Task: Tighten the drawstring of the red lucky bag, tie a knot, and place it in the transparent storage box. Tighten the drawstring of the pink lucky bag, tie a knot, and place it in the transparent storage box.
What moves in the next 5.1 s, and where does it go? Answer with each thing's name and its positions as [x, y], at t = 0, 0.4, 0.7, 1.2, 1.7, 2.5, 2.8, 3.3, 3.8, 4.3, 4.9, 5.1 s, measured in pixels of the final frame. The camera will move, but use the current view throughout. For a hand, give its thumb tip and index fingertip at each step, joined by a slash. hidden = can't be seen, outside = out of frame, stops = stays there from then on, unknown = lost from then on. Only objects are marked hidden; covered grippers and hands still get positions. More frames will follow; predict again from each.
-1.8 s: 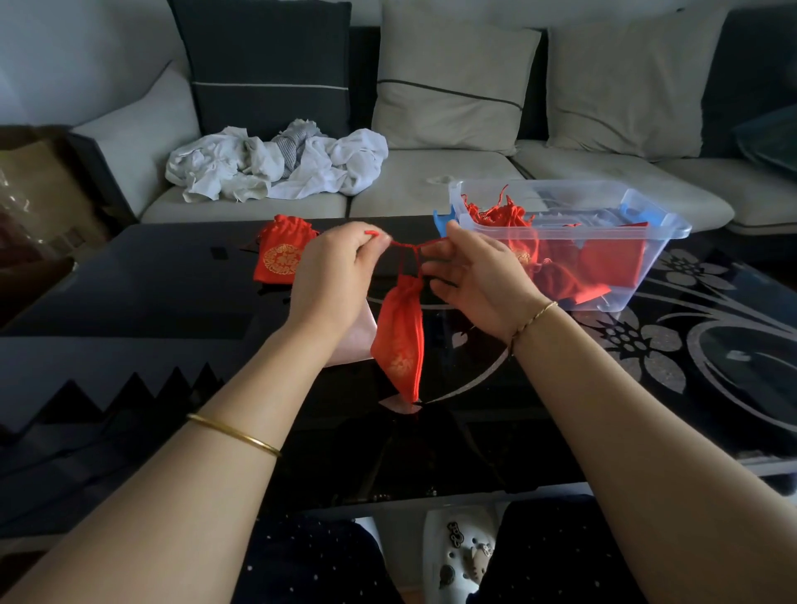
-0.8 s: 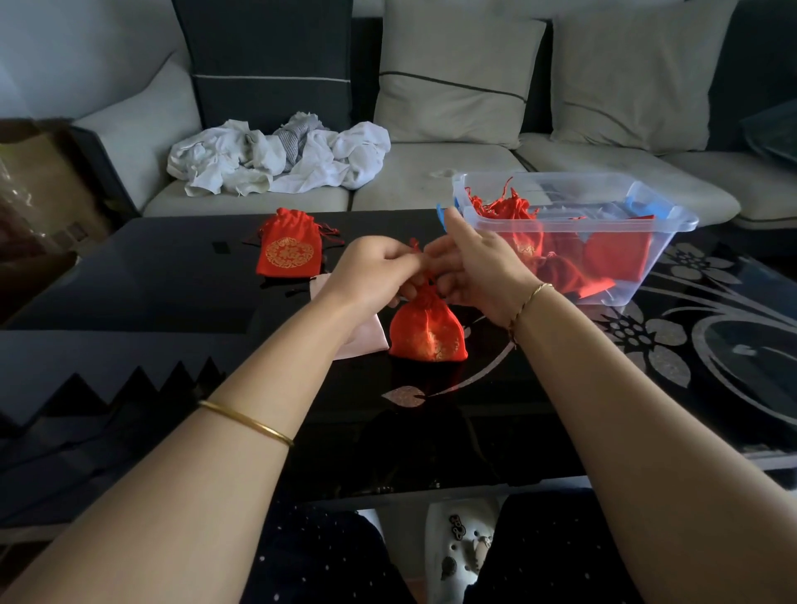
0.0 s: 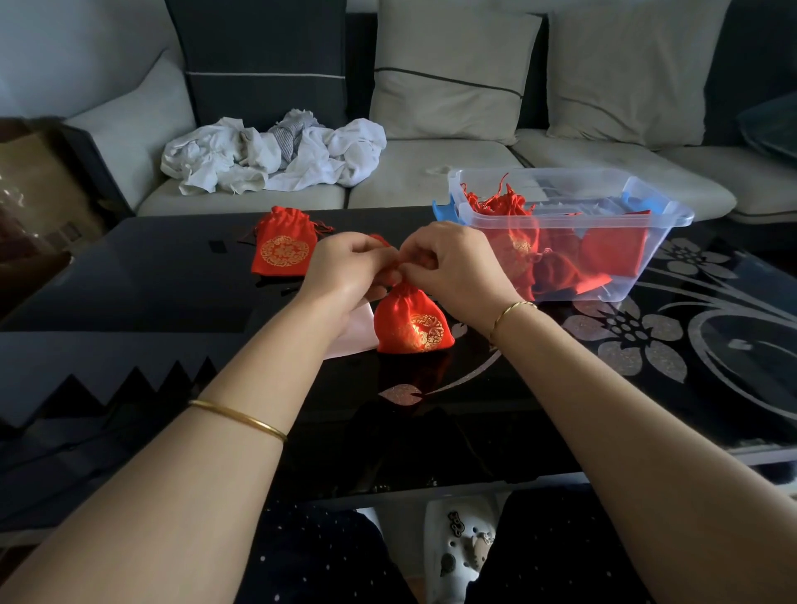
red satin drawstring pouch with gold emblem: [412, 320] [407, 321] [413, 318] [418, 315] [443, 306] hidden hidden hidden hidden hidden hidden hidden
pink satin drawstring pouch: [355, 333] [355, 333] [355, 333] [355, 333] [355, 333] [335, 303] [386, 351] [395, 364] [416, 360] [415, 351] [421, 354] [431, 349]
left hand: [392, 254]/[398, 256] [386, 256]/[402, 247] [410, 249]/[410, 247] [404, 247]/[403, 259] [441, 232]/[447, 243] [388, 325]/[372, 310] [403, 331]/[393, 337] [347, 309]/[336, 301] [401, 276]/[405, 282] [393, 270]/[397, 267] [350, 278]/[340, 289] [343, 264]/[333, 287]
right hand: [405, 260]/[400, 257] [413, 255]/[405, 265] [415, 255]/[412, 259] [460, 258]/[458, 264] [454, 281]/[459, 285] [576, 195]/[562, 179] [463, 271]/[450, 277] [433, 332]/[420, 335] [451, 280]/[432, 260] [457, 268]/[448, 278] [480, 268]/[477, 281] [507, 279]/[504, 288]

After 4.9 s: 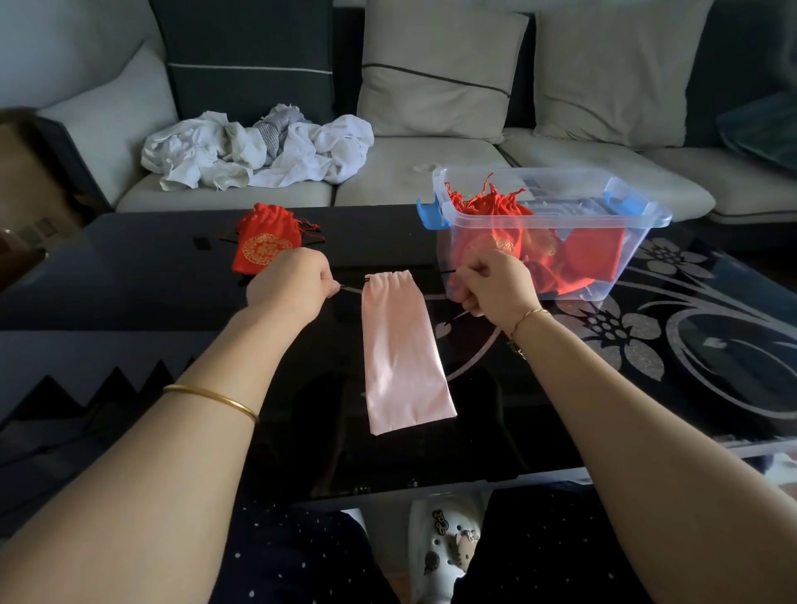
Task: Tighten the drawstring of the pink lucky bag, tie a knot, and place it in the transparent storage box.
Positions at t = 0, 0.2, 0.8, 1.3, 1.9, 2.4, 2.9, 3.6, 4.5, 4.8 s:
pink satin drawstring pouch: [403, 354] [413, 349] [395, 353] [450, 337] [444, 336] [440, 332] [422, 335] [412, 339] [376, 331] [382, 354]
left hand: [332, 277]/[321, 288] [325, 263]/[314, 287] [402, 242]/[405, 247] [398, 249]/[409, 269] [391, 243]/[401, 245] [362, 251]/[384, 239] [382, 233]/[397, 209] [380, 231]/[392, 216] [358, 218]/[371, 220] [390, 247]/[396, 247]
right hand: [463, 267]/[459, 281] [490, 279]/[487, 288] [463, 240]/[450, 241] [431, 252]/[431, 239] [407, 246]/[401, 251] [382, 279]/[386, 259] [389, 253]/[377, 252] [405, 237]/[404, 258] [436, 253]/[430, 265] [414, 221]/[413, 241]

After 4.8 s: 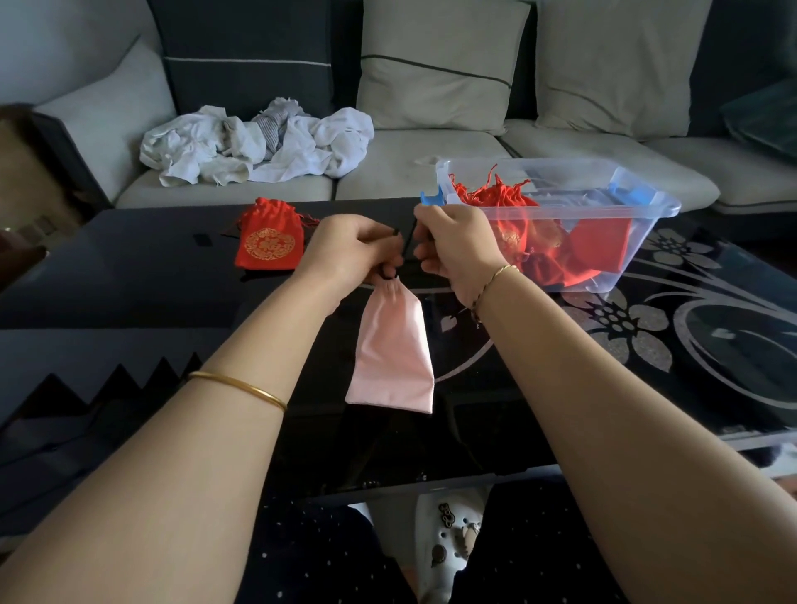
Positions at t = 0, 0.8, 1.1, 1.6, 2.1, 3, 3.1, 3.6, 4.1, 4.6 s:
pink satin drawstring pouch: [392, 347] [425, 354] [430, 346] [418, 344] [393, 338] [395, 330] [391, 326] [470, 282] [578, 103] [557, 242]
left hand: [395, 240]/[401, 240] [388, 240]/[396, 247] [386, 237]/[395, 244] [371, 239]/[382, 240] [380, 240]/[392, 232] [380, 236]/[382, 246] [387, 237]/[389, 247] [455, 189]/[466, 199] [495, 147]/[503, 139] [349, 230]/[359, 211]
right hand: [420, 213]/[419, 233] [412, 250]/[416, 244] [392, 256]/[398, 245] [387, 250]/[385, 253] [398, 243]/[403, 248] [437, 246]/[433, 249] [431, 245]/[424, 248] [496, 224]/[500, 240] [613, 65]/[606, 110] [434, 174]/[420, 167]

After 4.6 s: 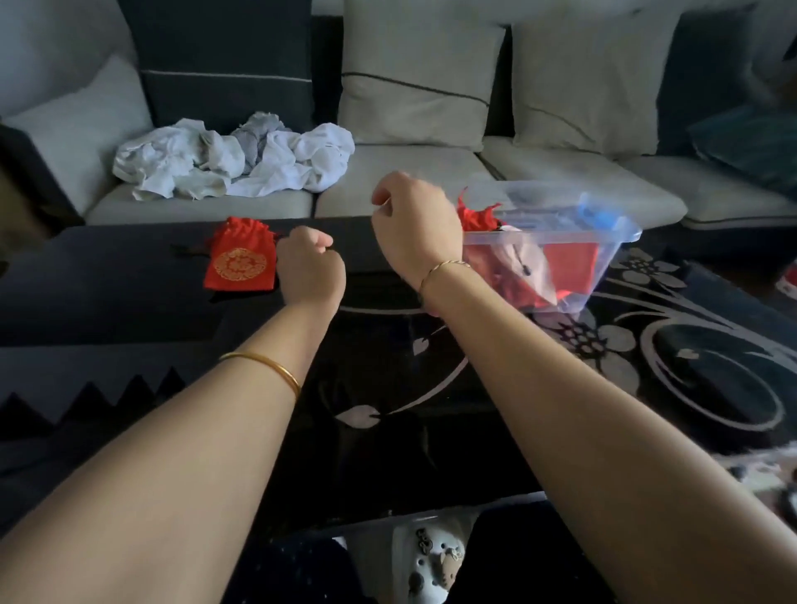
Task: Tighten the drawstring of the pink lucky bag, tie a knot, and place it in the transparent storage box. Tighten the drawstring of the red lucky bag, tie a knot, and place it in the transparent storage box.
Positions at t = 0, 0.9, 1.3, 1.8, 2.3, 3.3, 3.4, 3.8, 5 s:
red satin drawstring pouch with gold emblem: [240, 257] [269, 281] [306, 336] [339, 347] [355, 334] [352, 321] [347, 328] [345, 339] [358, 358]
left hand: [310, 257]/[321, 237] [264, 277]/[261, 286] [300, 330]/[287, 329] [307, 325]/[316, 305] [331, 311]/[343, 295] [252, 227]/[261, 244] [276, 212]/[290, 230] [371, 255]/[368, 270] [356, 242]/[373, 213]
right hand: [390, 204]/[378, 196] [332, 286]/[325, 279] [356, 320]/[350, 323] [375, 319]/[376, 288] [405, 303]/[399, 307] [448, 268]/[446, 276] [439, 240]/[430, 251] [354, 203]/[350, 234] [360, 265]/[344, 275]

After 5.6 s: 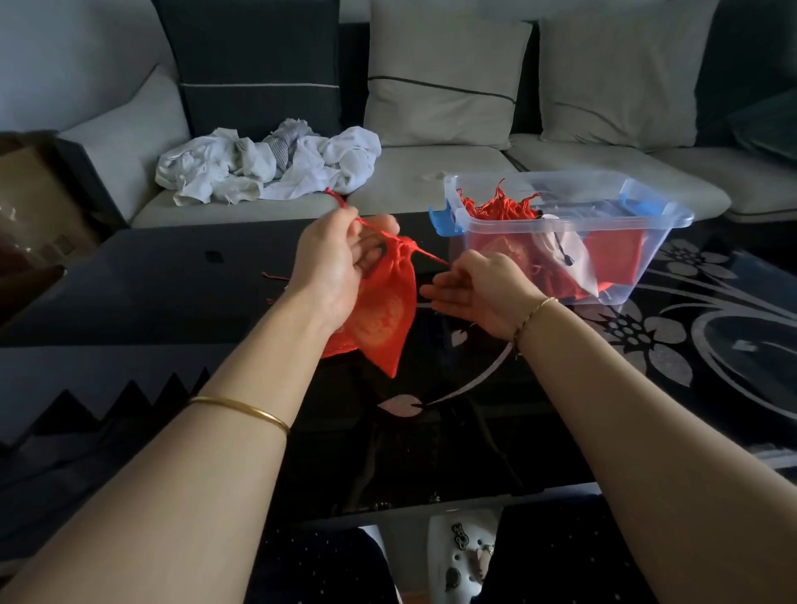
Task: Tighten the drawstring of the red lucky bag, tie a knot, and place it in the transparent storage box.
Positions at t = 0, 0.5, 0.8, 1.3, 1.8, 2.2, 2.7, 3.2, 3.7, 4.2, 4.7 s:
red satin drawstring pouch with gold emblem: [385, 311] [410, 338] [410, 337] [411, 342] [403, 337] [412, 340] [422, 332] [411, 317] [498, 248] [550, 193] [550, 193]
red satin drawstring pouch with gold emblem: [340, 334] [340, 334] [340, 334] [340, 334] [340, 334] [340, 334] [340, 334] [340, 334] [340, 334] [340, 334] [345, 303]
left hand: [356, 214]/[354, 229] [429, 272]/[429, 280] [413, 257]/[422, 273] [397, 252]/[404, 259] [378, 251]/[374, 232] [417, 262]/[418, 252] [404, 244]/[406, 249] [395, 243]/[402, 253] [458, 189]/[474, 189] [411, 244]/[419, 235] [362, 324]/[360, 308]
right hand: [454, 270]/[449, 273] [437, 226]/[430, 245] [436, 239]/[421, 260] [402, 274]/[407, 260] [416, 261]/[411, 266] [420, 261]/[415, 269] [427, 258]/[421, 261] [428, 267]/[450, 250] [518, 219]/[521, 238] [547, 231]/[526, 238] [426, 292]/[419, 297]

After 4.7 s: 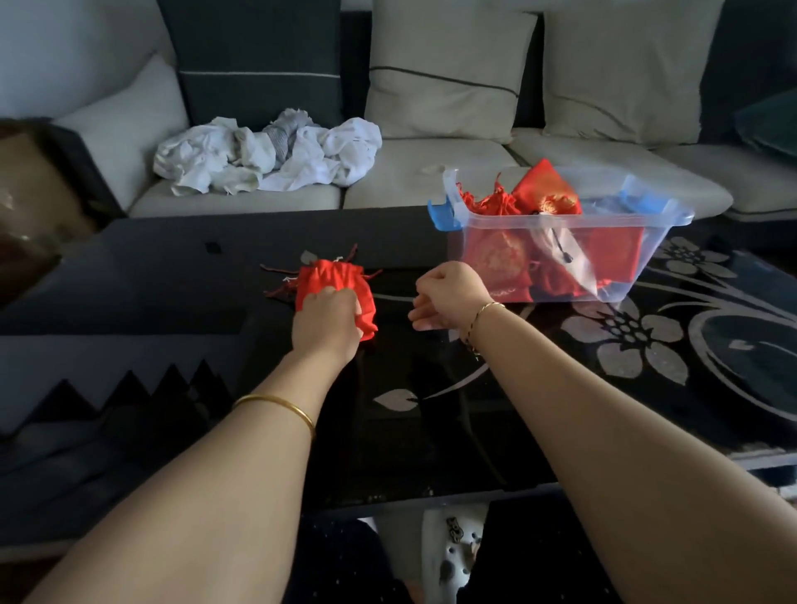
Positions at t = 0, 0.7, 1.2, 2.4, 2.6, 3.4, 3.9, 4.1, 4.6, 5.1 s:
red satin drawstring pouch with gold emblem: [339, 296] [390, 311] [431, 330] [427, 331] [428, 330] [446, 311] [443, 309] [443, 319] [440, 327] [435, 330]
left hand: [357, 318]/[355, 301] [366, 266]/[344, 260] [407, 270]/[417, 259] [336, 272]/[343, 285] [344, 254]/[328, 284] [430, 217]/[449, 218] [458, 228]/[464, 235] [456, 226]/[461, 229] [434, 223]/[439, 229] [441, 244]/[462, 227]
right hand: [422, 287]/[415, 292] [418, 315]/[410, 303] [457, 302]/[443, 290] [493, 279]/[498, 297] [494, 265]/[492, 287] [491, 185]/[480, 210] [461, 222]/[447, 238] [450, 227]/[434, 244] [465, 227]/[460, 242] [457, 245]/[443, 240]

